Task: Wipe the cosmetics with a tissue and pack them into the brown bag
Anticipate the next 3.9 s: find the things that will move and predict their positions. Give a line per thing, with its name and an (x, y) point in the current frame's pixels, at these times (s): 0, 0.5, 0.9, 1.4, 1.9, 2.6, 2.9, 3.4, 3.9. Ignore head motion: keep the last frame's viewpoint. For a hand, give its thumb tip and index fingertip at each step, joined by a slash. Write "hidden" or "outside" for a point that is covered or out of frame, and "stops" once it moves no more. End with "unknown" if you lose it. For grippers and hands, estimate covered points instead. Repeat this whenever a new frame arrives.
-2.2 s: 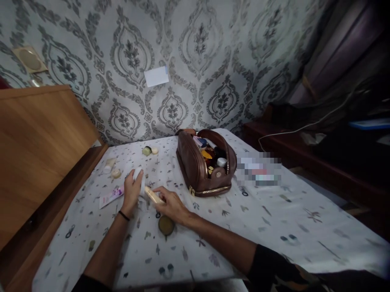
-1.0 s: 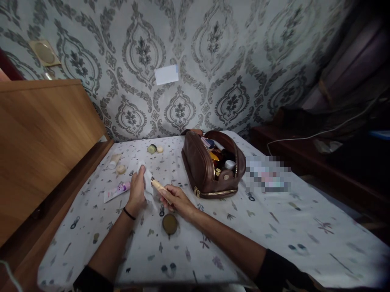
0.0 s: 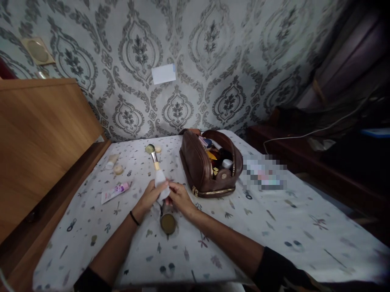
white tissue: (161, 185) (152, 183) (157, 186) (163, 188) (163, 186) (163, 192) (156, 189) (150, 190) (161, 187)
makeup brush with beige handle: (157, 166) (157, 191) (158, 170) (170, 181) (174, 175) (175, 171) (176, 172) (157, 185) (183, 172)
left hand: (168, 180)/(171, 186) (157, 174)/(158, 179) (163, 180)/(161, 183) (163, 188)/(164, 185) (165, 187)/(166, 187) (169, 186)/(172, 184) (156, 172)/(162, 176) (146, 167)/(151, 174) (161, 162)/(165, 170)
right hand: (161, 187)/(164, 196) (160, 198)/(166, 206) (165, 184)/(165, 186) (164, 182)/(167, 184) (168, 178)/(166, 177) (168, 178)/(167, 180) (170, 178)/(169, 179) (161, 191)/(159, 189) (193, 171)/(189, 170)

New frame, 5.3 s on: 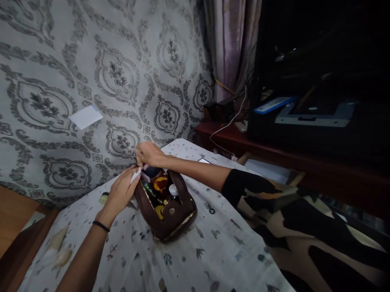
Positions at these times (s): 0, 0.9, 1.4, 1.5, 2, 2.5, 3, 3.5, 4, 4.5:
white tissue: (136, 175) (107, 193) (85, 267) (81, 275) outside outside (67, 286) (83, 267) (73, 274) (73, 271)
round olive-gold jar: outside outside outside outside outside outside outside outside (128, 277) (132, 271)
left hand: (139, 175)/(143, 169) (110, 188)/(120, 182) (82, 241)/(94, 237) (75, 250)/(87, 246) outside (80, 276)/(79, 275) (103, 257)/(105, 252) (84, 264)/(91, 258) (77, 265)/(85, 260) (73, 251)/(79, 250)
right hand: (138, 153)/(138, 158) (141, 166)/(140, 172) (140, 167)/(144, 172) (139, 167)/(144, 172) (129, 155)/(130, 157) (105, 275)/(105, 277) (112, 282)/(115, 285) outside outside/(115, 285) outside/(116, 273)

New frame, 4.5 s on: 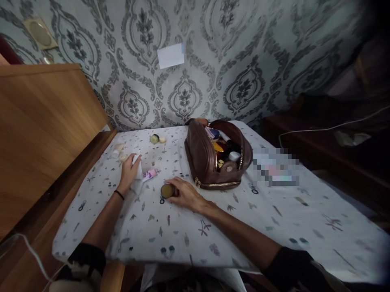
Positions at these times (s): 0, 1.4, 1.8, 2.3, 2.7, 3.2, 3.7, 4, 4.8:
white tissue: (137, 168) (168, 185) (171, 183) (167, 187) (164, 187) (168, 187) (165, 185) (170, 182) (203, 144)
round olive-gold jar: (168, 191) (174, 181) (172, 174) (168, 178) (170, 182) (171, 176) (171, 179) (176, 172) (221, 122)
left hand: (140, 157)/(141, 159) (174, 170)/(180, 174) (179, 182)/(176, 166) (165, 172)/(171, 176) (165, 170)/(167, 180) (174, 180)/(172, 177) (165, 168)/(166, 175) (171, 161)/(171, 163) (199, 148)/(212, 144)
right hand: (168, 200)/(163, 184) (172, 188)/(168, 182) (178, 173)/(173, 177) (173, 177)/(170, 181) (170, 183)/(167, 176) (177, 174)/(174, 177) (178, 176)/(170, 174) (185, 168)/(175, 159) (229, 113)/(230, 117)

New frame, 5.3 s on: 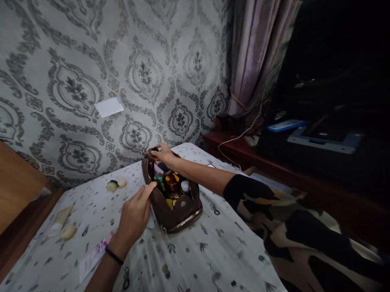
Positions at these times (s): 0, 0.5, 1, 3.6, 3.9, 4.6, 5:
right hand: (150, 152)/(152, 148) (151, 160)/(150, 155) (150, 162)/(150, 160) (150, 172)/(149, 171) (154, 170)/(154, 170) (167, 201)/(155, 185) (158, 188)/(156, 184)

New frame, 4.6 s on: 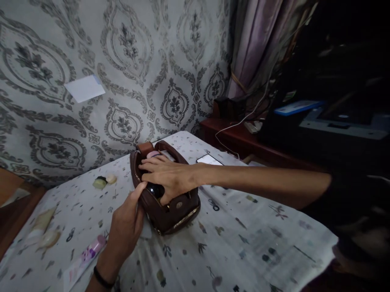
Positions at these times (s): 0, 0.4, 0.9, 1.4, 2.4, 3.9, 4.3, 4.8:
white tissue: hidden hidden hidden hidden (117, 209) (92, 256) (97, 262) outside
pink and white tube: (85, 260) (85, 260) (85, 260) (85, 260) (85, 260) (118, 272) (129, 268) (126, 284)
left hand: (140, 202)/(145, 183) (140, 202)/(145, 181) (140, 203)/(146, 181) (140, 204)/(147, 182) (120, 213)/(118, 189) (98, 253)/(102, 242) (104, 258)/(108, 245) (102, 266)/(109, 282)
right hand: (160, 202)/(144, 184) (149, 187)/(146, 182) (150, 177)/(148, 173) (153, 179)/(150, 174) (153, 171)/(146, 167) outside/(108, 279) outside/(120, 279) outside

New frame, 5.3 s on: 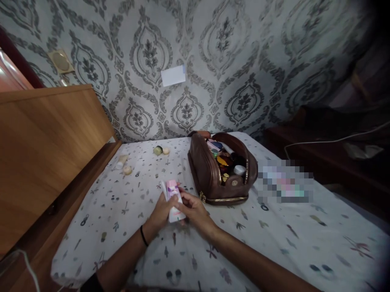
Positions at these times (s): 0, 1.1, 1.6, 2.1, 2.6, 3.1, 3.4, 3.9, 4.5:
white tissue: (165, 191) (175, 204) (162, 206) (170, 198) (163, 190) (182, 221) (180, 208) (175, 198) (176, 191)
pink and white tube: (175, 201) (177, 188) (168, 201) (175, 205) (178, 208) (183, 203) (184, 212) (178, 212) (189, 200)
left hand: (175, 193)/(179, 188) (183, 196)/(180, 206) (166, 182)/(166, 186) (175, 199)/(174, 186) (166, 193)/(163, 184) (175, 217)/(186, 211) (176, 207)/(182, 199) (170, 198)/(177, 189) (179, 181)/(179, 179)
right hand: (173, 203)/(173, 203) (188, 193)/(186, 199) (188, 201)/(178, 204) (184, 203)/(176, 195) (182, 204)/(177, 198) (187, 195)/(183, 193) (185, 196)/(179, 194) (181, 199)/(178, 194) (196, 194)/(190, 189)

